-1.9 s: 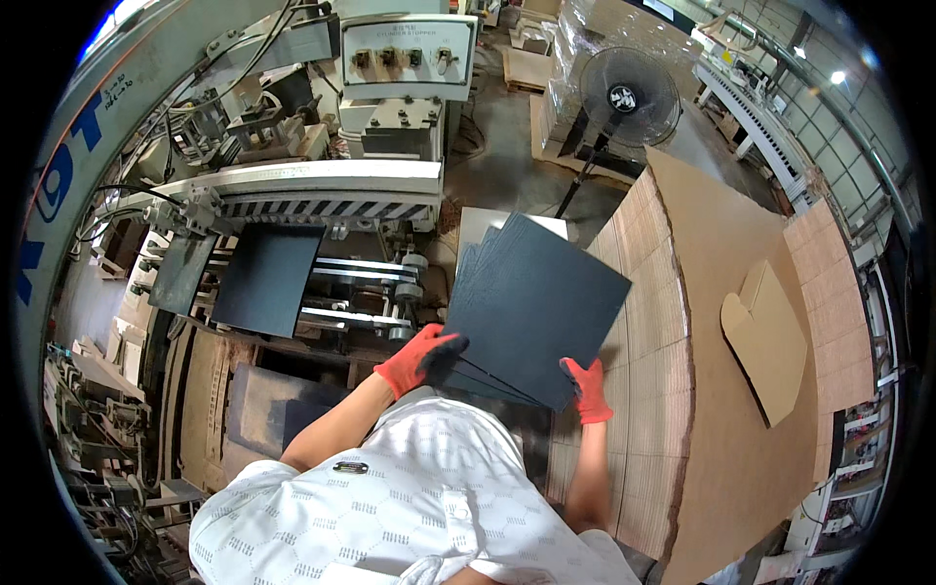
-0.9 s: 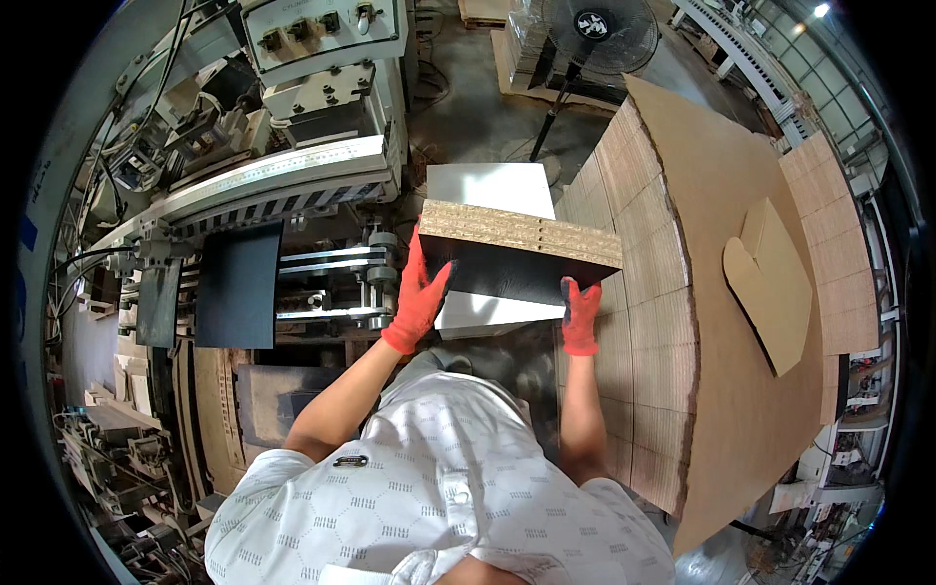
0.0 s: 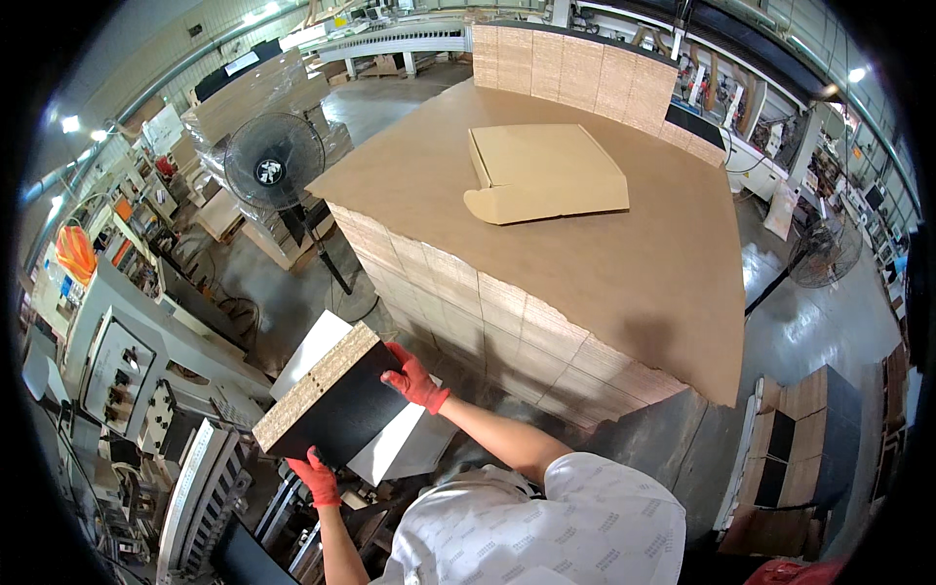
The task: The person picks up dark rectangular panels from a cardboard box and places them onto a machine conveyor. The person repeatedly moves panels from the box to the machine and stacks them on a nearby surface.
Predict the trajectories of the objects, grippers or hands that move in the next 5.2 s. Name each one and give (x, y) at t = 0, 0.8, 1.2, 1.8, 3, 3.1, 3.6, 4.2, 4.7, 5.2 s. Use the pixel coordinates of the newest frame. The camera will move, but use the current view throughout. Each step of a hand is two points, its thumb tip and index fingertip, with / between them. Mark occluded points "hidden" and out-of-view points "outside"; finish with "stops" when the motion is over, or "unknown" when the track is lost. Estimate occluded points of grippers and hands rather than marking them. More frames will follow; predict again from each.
stack of dark panels: (331, 398) (378, 404) (389, 394) (388, 423) stops
dark rectangular panel: (249, 557) (249, 557) (249, 557) (274, 565) (373, 408) (373, 409) (374, 405) stops
left hand: (309, 447)/(286, 437) (339, 429)/(331, 440) (338, 507)/(330, 499) (313, 574)/(317, 566) (407, 497)/(370, 486) (408, 495)/(379, 492) (397, 489)/(375, 494) (393, 485)/(374, 492) stops
right hand: (377, 379)/(378, 352) (384, 352)/(409, 345) (394, 347)/(411, 346) (340, 477)/(336, 473) (438, 410)/(438, 373) (454, 423)/(448, 382) (458, 401)/(460, 390) (456, 389)/(458, 389) (465, 384)/(466, 379) (468, 385)/(469, 378)

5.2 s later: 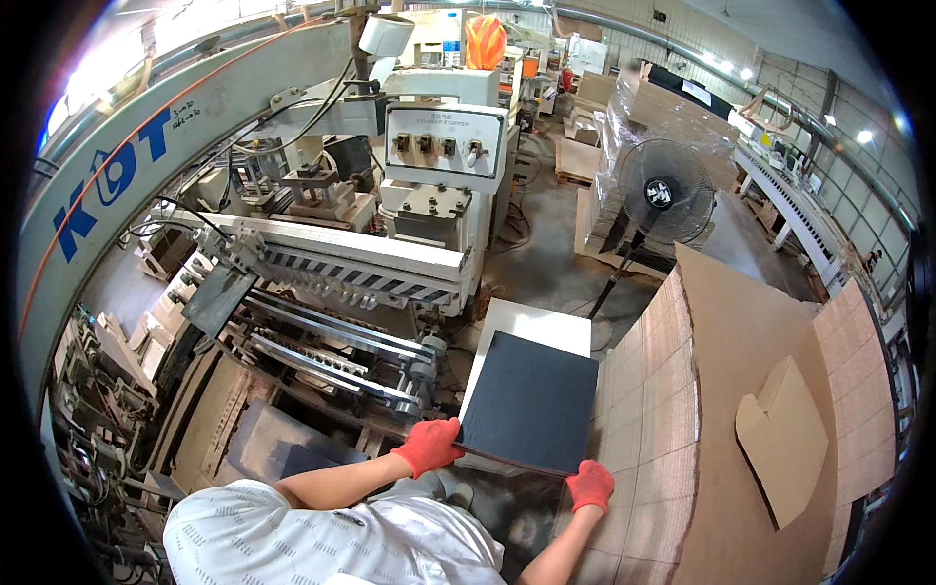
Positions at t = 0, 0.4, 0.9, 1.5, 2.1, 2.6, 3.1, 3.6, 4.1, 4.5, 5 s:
dark rectangular panel: (317, 489) (317, 489) (317, 489) (317, 489) (317, 489) (317, 489) (317, 489) (317, 489) (328, 485) (319, 482) (288, 395)
left hand: (462, 452)/(450, 434) (459, 450)/(450, 434) (363, 406)/(354, 375) (377, 407)/(363, 380) (374, 396)/(379, 373) (374, 397)/(379, 374) (362, 427)/(360, 405) (293, 486)/(276, 495) (341, 499)/(331, 526) (322, 502)/(324, 504) (279, 439)/(283, 440)
right hand: (574, 476)/(580, 474) (559, 492)/(567, 494) (488, 480)/(503, 479) (359, 417)/(357, 383) (373, 396)/(385, 392) (379, 393)/(383, 388) (381, 389)/(391, 390) (393, 377)/(400, 386) (395, 377)/(400, 382) (381, 385)/(391, 386) (350, 390)/(363, 383)

